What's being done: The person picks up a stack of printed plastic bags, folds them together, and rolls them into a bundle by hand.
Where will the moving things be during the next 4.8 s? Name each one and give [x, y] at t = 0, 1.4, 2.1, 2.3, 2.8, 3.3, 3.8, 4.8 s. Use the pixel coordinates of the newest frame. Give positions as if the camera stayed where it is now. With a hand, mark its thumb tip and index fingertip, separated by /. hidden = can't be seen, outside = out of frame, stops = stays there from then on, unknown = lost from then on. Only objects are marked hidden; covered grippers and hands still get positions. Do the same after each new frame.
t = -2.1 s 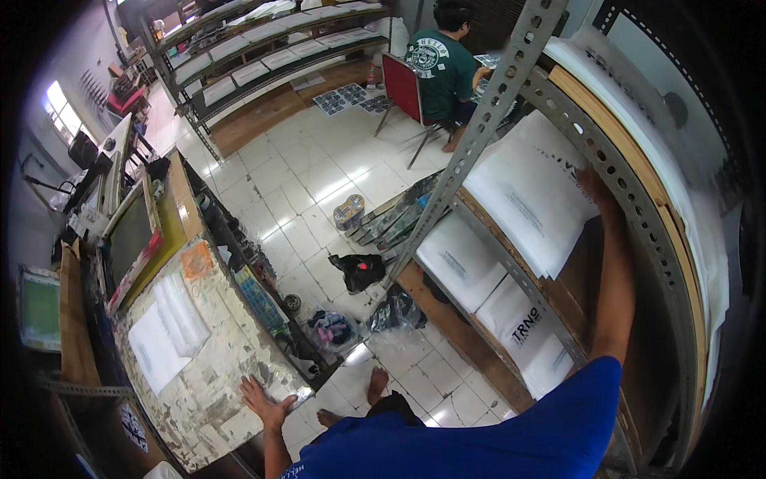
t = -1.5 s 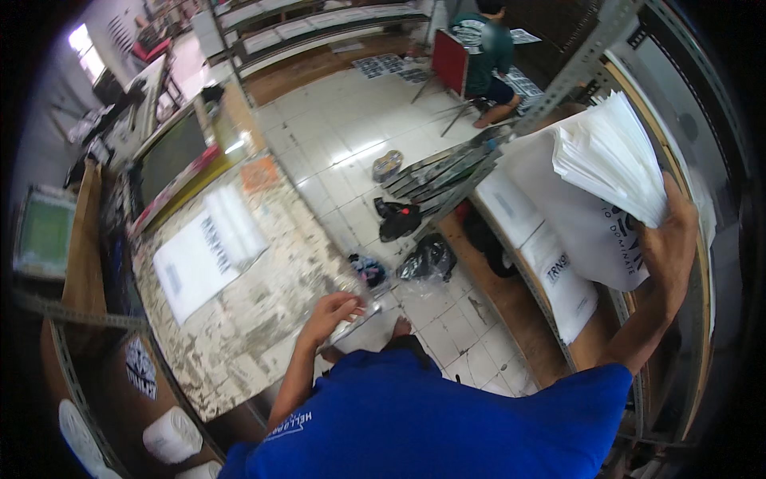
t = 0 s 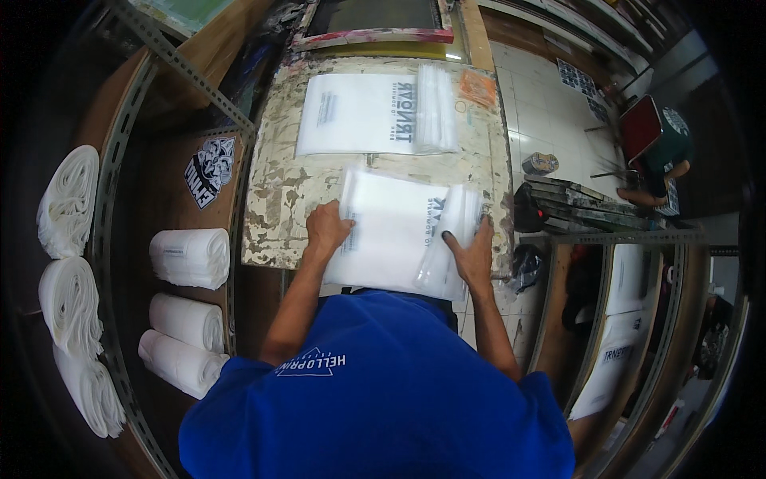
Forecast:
stack of white printed plastic bags: [401, 234] [397, 232] [404, 233] [402, 232] [401, 233] [401, 234] [391, 174] [397, 182]
left hand: [349, 221]/[338, 216] [341, 213]/[338, 208] [344, 215]/[341, 210] [342, 213]/[339, 209] [341, 213]/[339, 207] [349, 210]/[347, 205] [318, 208]/[314, 196] [337, 193]/[330, 184]
right hand: [448, 238]/[483, 214] [447, 236]/[452, 220] [453, 235]/[488, 210] [459, 233]/[478, 201] [462, 229]/[485, 210] [457, 230]/[470, 223] [471, 239]/[494, 215] [466, 215]/[488, 202]

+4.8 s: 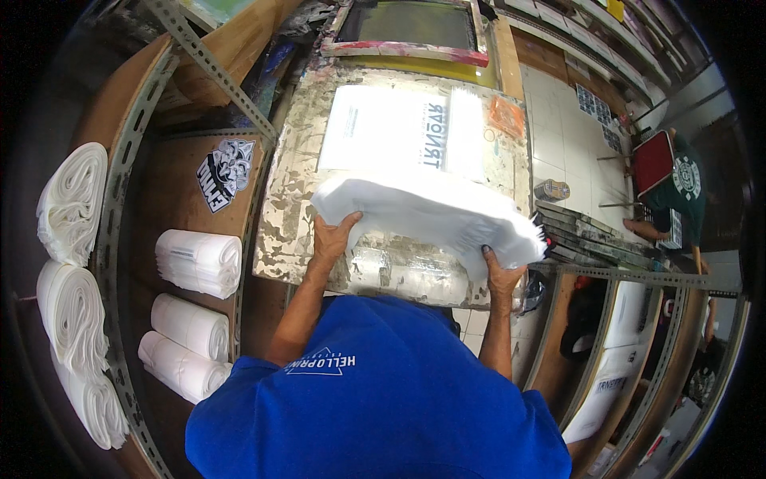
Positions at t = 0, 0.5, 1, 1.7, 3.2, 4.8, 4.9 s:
stack of white printed plastic bags: [421, 210] [401, 150] [398, 131] [400, 133] [405, 133] [426, 133] [425, 132]
left hand: [360, 215]/[352, 204] [342, 145]/[337, 143] [349, 128]/[341, 127] [350, 133]/[331, 127] [351, 128]/[340, 126] [392, 127]/[375, 117] [392, 128]/[374, 120]
right hand: [485, 248]/[507, 236] [471, 153]/[474, 138] [457, 119]/[465, 122] [457, 124]/[466, 128] [457, 128]/[478, 123] [455, 128]/[484, 129] [454, 127]/[483, 130]

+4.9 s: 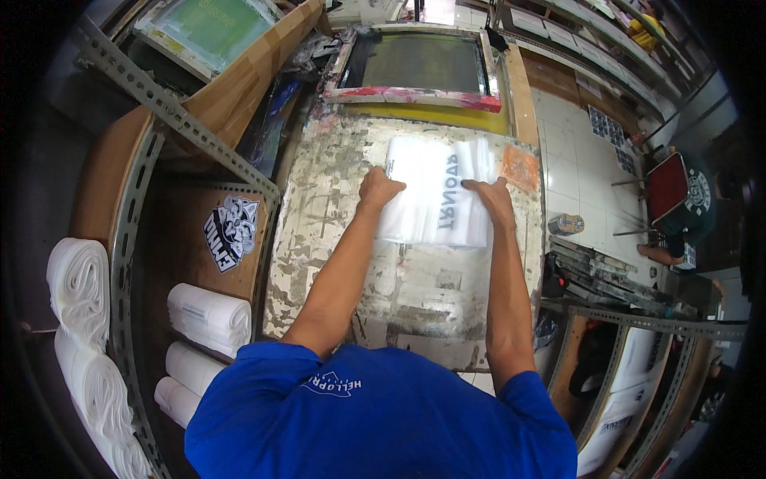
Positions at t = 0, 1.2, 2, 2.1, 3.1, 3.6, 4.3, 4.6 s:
stack of white printed plastic bags: [436, 189] [451, 196] [403, 197] [411, 190] [420, 211] [453, 217] [425, 208] [423, 207]
left hand: [401, 186]/[383, 175] [459, 176]/[459, 145] [378, 184]/[368, 172] [378, 188]/[364, 184] [395, 256]/[366, 216] [462, 239]/[461, 160] [366, 227]/[346, 151] [390, 255]/[371, 220]
right hand: [466, 184]/[497, 183] [449, 202]/[426, 179] [452, 212]/[456, 176] [441, 212]/[462, 164] [402, 264]/[461, 222] [417, 263]/[465, 218] [422, 257]/[464, 218] [420, 255]/[460, 222]

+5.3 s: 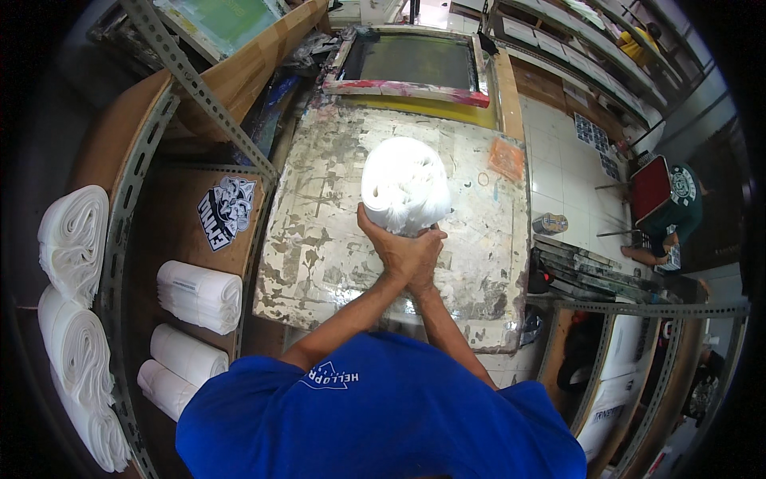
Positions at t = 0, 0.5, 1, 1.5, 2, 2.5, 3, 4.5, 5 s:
stack of white printed plastic bags: [406, 186] [388, 182] [386, 187] [383, 191] [398, 193] [425, 203] [422, 204] [419, 198] [416, 195]
thin rubber band: [483, 180] [483, 180] [480, 175] [477, 170] [474, 166] [367, 167] [365, 186] [411, 193] [416, 203]
left hand: [439, 230]/[362, 205] [409, 218]/[348, 195] [410, 224]/[348, 197] [403, 227]/[353, 198] [403, 225]/[353, 185] [418, 240]/[366, 180] [414, 241]/[373, 197] [409, 231]/[376, 194] [406, 230]/[373, 196]
right hand: [392, 250]/[420, 225] [388, 258]/[409, 224] [412, 157]/[435, 104] [453, 167]/[462, 145] [469, 168]/[469, 164] [379, 172]/[374, 167] [365, 162]/[376, 170] [463, 201]/[473, 199] [472, 190]/[466, 187]

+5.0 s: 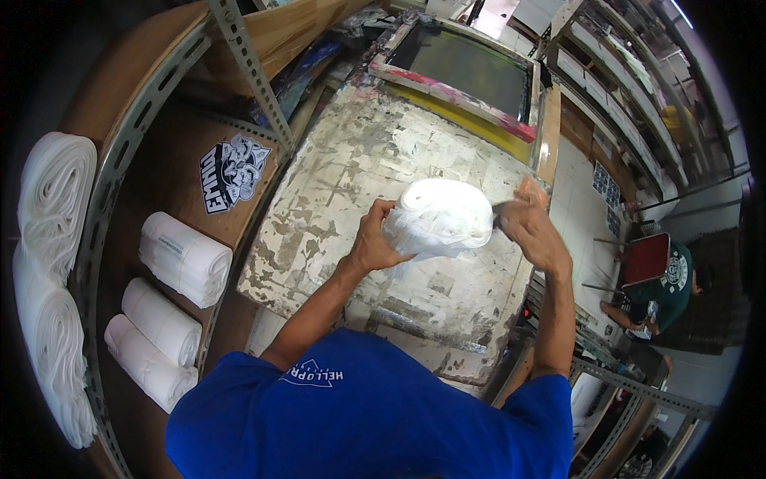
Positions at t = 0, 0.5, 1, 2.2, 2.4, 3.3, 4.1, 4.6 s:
stack of white printed plastic bags: [440, 218] [438, 223] [422, 217] [422, 192] [414, 191] [418, 197] stops
orange packet of rubber bands: [531, 193] [531, 193] [531, 193] [531, 193] [531, 193] [517, 199] [517, 200] [523, 202]
thin rubber band: [443, 231] [434, 251] [407, 171] hidden hidden hidden hidden hidden
left hand: [420, 250]/[396, 205] [420, 252]/[394, 203] [407, 202]/[409, 188] [434, 239]/[383, 173] [424, 232]/[382, 180] [423, 236]/[384, 185] stops
right hand: [501, 235]/[495, 228] [487, 282]/[474, 262] [490, 272]/[500, 215] [386, 235]/[457, 209] [395, 242]/[458, 209] [510, 218]/[514, 215] [511, 220]/[514, 216] [518, 219]/[516, 210]

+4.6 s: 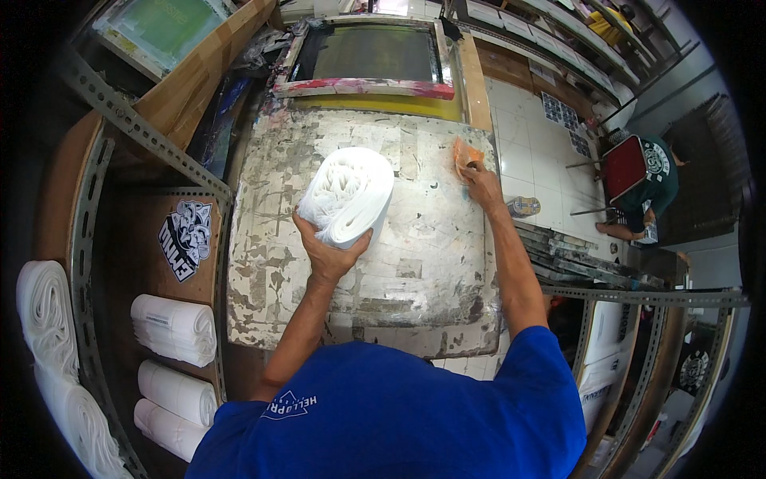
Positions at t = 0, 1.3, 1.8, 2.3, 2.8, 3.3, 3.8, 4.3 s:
stack of white printed plastic bags: [347, 196] [345, 196] [349, 194] [358, 196] [362, 205] [365, 196] stops
thin rubber band: hidden [466, 185] [456, 173] [316, 164] [306, 200] [343, 151] [362, 199] [345, 191]
left hand: [367, 230]/[313, 197] [365, 230]/[309, 197] [367, 231]/[310, 194] [375, 231]/[299, 187] [378, 231]/[309, 200] [379, 230]/[319, 199] [379, 229]/[323, 200] [378, 232]/[326, 203]
right hand: [470, 177]/[464, 169] [467, 179]/[468, 176] [450, 167]/[449, 168] [317, 158]/[317, 151] [305, 199]/[305, 195] [351, 113]/[346, 128] [390, 254]/[406, 249] [367, 164]/[378, 159]

